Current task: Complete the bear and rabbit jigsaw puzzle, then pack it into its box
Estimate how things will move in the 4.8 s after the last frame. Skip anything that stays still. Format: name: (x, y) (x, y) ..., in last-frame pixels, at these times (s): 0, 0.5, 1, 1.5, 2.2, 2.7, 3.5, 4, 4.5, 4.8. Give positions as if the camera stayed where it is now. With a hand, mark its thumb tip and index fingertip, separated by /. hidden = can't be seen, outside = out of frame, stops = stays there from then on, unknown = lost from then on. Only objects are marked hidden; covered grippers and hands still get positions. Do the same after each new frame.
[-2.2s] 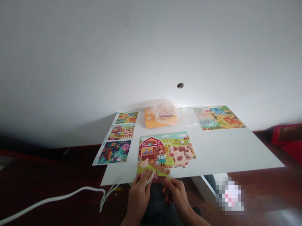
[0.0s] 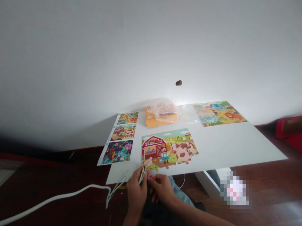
stack of farm puzzle pieces: (143, 173) (141, 172) (153, 182) (166, 163) stops
small bunch of cow and grass puzzle pieces: hidden hidden hidden hidden (190, 138) (184, 132) (174, 131) (184, 131) (179, 138) (180, 138)
left hand: (144, 174)/(144, 168) (143, 171)/(143, 167) (151, 186)/(158, 171) (161, 167)/(168, 155) (160, 168)/(168, 156) stops
right hand: (149, 177)/(150, 185) (149, 179)/(151, 188) (156, 179)/(158, 186) (187, 151)/(196, 144) (190, 138)/(193, 143) (183, 134)/(186, 134) (175, 131)/(179, 129) (182, 133)/(184, 136) (179, 141)/(183, 140) (178, 141)/(184, 142)

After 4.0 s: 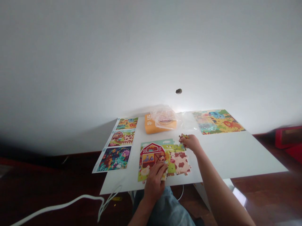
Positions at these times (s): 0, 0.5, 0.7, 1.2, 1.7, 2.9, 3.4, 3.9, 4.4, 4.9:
small bunch of cow and grass puzzle pieces: (183, 138) (178, 146) (179, 146) (178, 149) (182, 148) (183, 159) (183, 155) (174, 160) (180, 154) (173, 162)
right hand: (181, 140)/(182, 143) (178, 149)/(181, 148) (176, 149)/(182, 150) (177, 152)/(180, 152) (181, 152)/(184, 154) (182, 165)/(185, 162) (179, 160)/(181, 159) (172, 163)/(175, 162) (177, 156)/(181, 159) (172, 167)/(175, 166)

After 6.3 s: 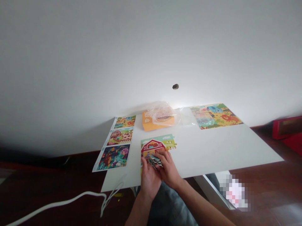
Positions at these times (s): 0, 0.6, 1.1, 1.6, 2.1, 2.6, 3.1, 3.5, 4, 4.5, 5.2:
stack of farm puzzle pieces: (155, 161) (169, 129) (164, 117) (162, 115) (160, 113) stops
handful of barn puzzle pieces: hidden hidden hidden hidden hidden hidden (169, 136) (150, 155) (156, 160) (155, 157) (156, 158)
right hand: (157, 166)/(154, 156) (171, 125)/(169, 127) (166, 112)/(166, 114) unknown

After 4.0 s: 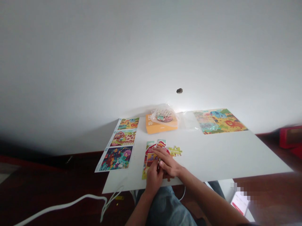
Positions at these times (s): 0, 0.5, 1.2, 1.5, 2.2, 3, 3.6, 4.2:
left hand: (162, 165)/(162, 161) (156, 163)/(153, 155) (158, 164)/(156, 156) (158, 164)/(156, 155) (157, 164)/(156, 155) (162, 168)/(161, 158) (162, 165)/(160, 159) (159, 163)/(157, 158)
right hand: (161, 163)/(155, 151) (170, 154)/(175, 146) (175, 157)/(173, 151) (170, 158)/(172, 152) (175, 157)/(171, 152) (171, 160)/(168, 159) (179, 161)/(174, 149) (174, 155)/(175, 158)

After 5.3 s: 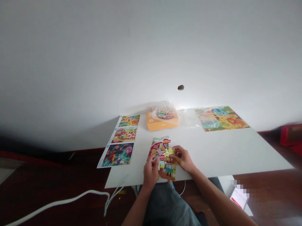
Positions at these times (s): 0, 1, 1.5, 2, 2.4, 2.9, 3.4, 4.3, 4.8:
handful of barn puzzle pieces: (157, 159) (155, 157) (155, 157) (163, 162) (158, 158) (160, 157) (150, 156) (151, 156) (152, 157)
left hand: (158, 159)/(158, 154) (153, 156)/(152, 152) (153, 156)/(151, 152) (165, 165)/(163, 155) (160, 160)/(155, 152) (160, 160)/(158, 153) (151, 156)/(148, 152) (151, 156)/(148, 152) (156, 158)/(152, 153)
right hand: (171, 156)/(172, 151) (168, 191)/(164, 161) (171, 172)/(166, 164) (173, 168)/(169, 153) (175, 168)/(171, 154) (171, 164)/(172, 154) (161, 172)/(162, 159) (161, 166)/(164, 158) (165, 163)/(167, 163)

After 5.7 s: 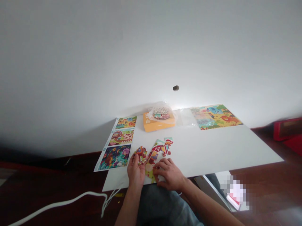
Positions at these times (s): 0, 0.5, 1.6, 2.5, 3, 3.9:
handful of barn puzzle pieces: (141, 155) (145, 159) (146, 159) (149, 161) stops
left hand: (139, 154)/(138, 153) (145, 159)/(143, 156) (145, 162)/(141, 155) (153, 163)/(148, 155) (148, 160)/(143, 155) (148, 160)/(145, 155)
right hand: (158, 189)/(154, 175) (169, 158)/(167, 163) (158, 188)/(152, 167) (162, 165)/(163, 159) (157, 188)/(156, 172) (159, 176)/(156, 172)

